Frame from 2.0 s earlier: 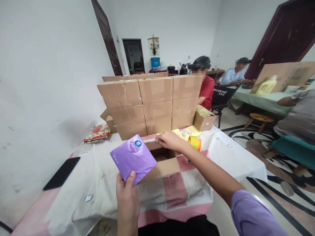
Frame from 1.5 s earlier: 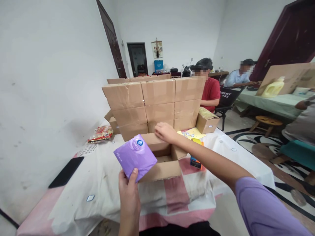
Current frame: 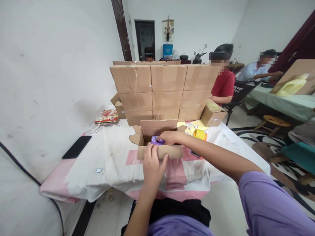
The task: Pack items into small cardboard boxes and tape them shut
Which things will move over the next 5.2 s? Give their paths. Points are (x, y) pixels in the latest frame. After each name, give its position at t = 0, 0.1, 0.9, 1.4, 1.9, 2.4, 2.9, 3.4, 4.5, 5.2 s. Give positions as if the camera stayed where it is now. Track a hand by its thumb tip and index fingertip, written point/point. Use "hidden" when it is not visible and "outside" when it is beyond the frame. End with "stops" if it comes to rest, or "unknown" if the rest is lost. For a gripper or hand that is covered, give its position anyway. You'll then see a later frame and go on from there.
orange and blue tape dispenser with yellow roll: (199, 141) (199, 141) (199, 141) (199, 141) (200, 144) (199, 147) (199, 146) (203, 146) (202, 147) (197, 148)
left hand: (166, 154)/(158, 145) (165, 154)/(159, 146) (143, 140)/(133, 130) (154, 142)/(159, 136) (169, 143)/(162, 135) (197, 156)/(197, 149) (199, 153)/(198, 160) (196, 163)/(198, 170) (198, 175)/(194, 167) (200, 151)/(191, 132)
right hand: (164, 144)/(156, 142) (165, 143)/(157, 142) (184, 132)/(180, 125) (194, 138)/(191, 132) (198, 137)/(198, 138) (201, 142)/(197, 140) (212, 141)/(203, 147) (216, 140)/(207, 144) (218, 140)/(210, 138) (210, 142)/(201, 145)

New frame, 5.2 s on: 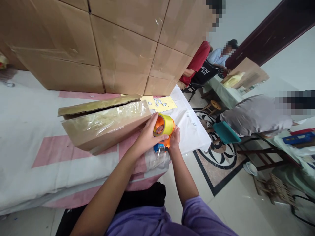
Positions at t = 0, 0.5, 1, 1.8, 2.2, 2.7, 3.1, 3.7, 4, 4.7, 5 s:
small cardboard box: (105, 124) (105, 124) (105, 124) (105, 124) (105, 124) (105, 124) (105, 124) (111, 127) (112, 125) (116, 125) (116, 130)
orange and blue tape dispenser with yellow roll: (163, 132) (161, 134) (168, 130) (173, 143) (179, 131) (171, 127) stops
strip of clear tape: hidden hidden hidden hidden (146, 151) (125, 154) (126, 153) (118, 110) (117, 109) (119, 111) (118, 115)
left hand: (166, 135)/(159, 112) (166, 136)/(155, 115) (159, 145)/(157, 148) (159, 153)/(154, 159) (153, 150)/(150, 148) (131, 151)/(121, 133) (117, 149)/(108, 127) (112, 135)/(111, 118) (112, 136)/(111, 119) (116, 135)/(118, 119) (111, 138)/(114, 120)
right hand: (178, 125)/(167, 127) (173, 126)/(163, 128) (184, 125)/(174, 123) (195, 134)/(183, 135) (195, 124)/(183, 124) (170, 130)/(171, 126) (139, 142)/(138, 145) (138, 99)/(140, 105) (134, 104)/(135, 105) (146, 124)/(139, 114) (142, 138)/(139, 116)

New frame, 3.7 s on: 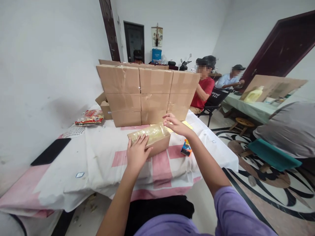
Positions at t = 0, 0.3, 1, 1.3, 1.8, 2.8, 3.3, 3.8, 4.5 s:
small cardboard box: (150, 141) (150, 141) (152, 140) (152, 142) (190, 112) (199, 112) stops
small cardboard box: (105, 108) (105, 108) (105, 108) (105, 108) (105, 108) (105, 108) (105, 108) (96, 101) (121, 150)
strip of clear tape: (154, 131) (152, 131) (153, 132) (153, 134) (197, 103) hidden hidden hidden hidden
left hand: (150, 146)/(150, 136) (150, 147)/(150, 137) (152, 146)/(153, 137) (150, 148)/(151, 137) (141, 148)/(141, 138) (144, 150)/(144, 152) (105, 116)/(102, 114) (104, 101)/(101, 101) (100, 161)/(104, 158)
right hand: (163, 124)/(164, 127) (160, 128)/(161, 129) (169, 139)/(164, 133) (167, 148)/(164, 134) (200, 125)/(209, 116) (181, 113)/(187, 106) (116, 139)/(118, 141) (118, 138)/(118, 140) (136, 145)/(130, 129)

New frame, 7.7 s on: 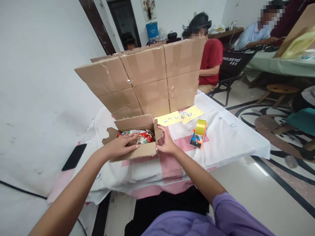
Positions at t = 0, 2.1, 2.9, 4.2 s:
orange and blue tape dispenser with yellow roll: (199, 134) (199, 134) (199, 134) (197, 140)
left hand: (138, 146)/(139, 136) (126, 133)/(132, 118) unknown
right hand: (154, 145)/(157, 127) (151, 142)/(151, 129) (153, 144)/(155, 127) (200, 131)/(194, 132)

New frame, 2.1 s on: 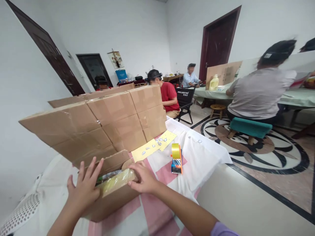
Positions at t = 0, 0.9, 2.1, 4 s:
orange and blue tape dispenser with yellow roll: (176, 159) (176, 159) (175, 165) (179, 168)
small cardboard box: (112, 188) (110, 190) hidden (110, 195)
right hand: (128, 186)/(127, 168) (130, 188)/(130, 165) (174, 155)/(171, 156) (177, 179)/(178, 176)

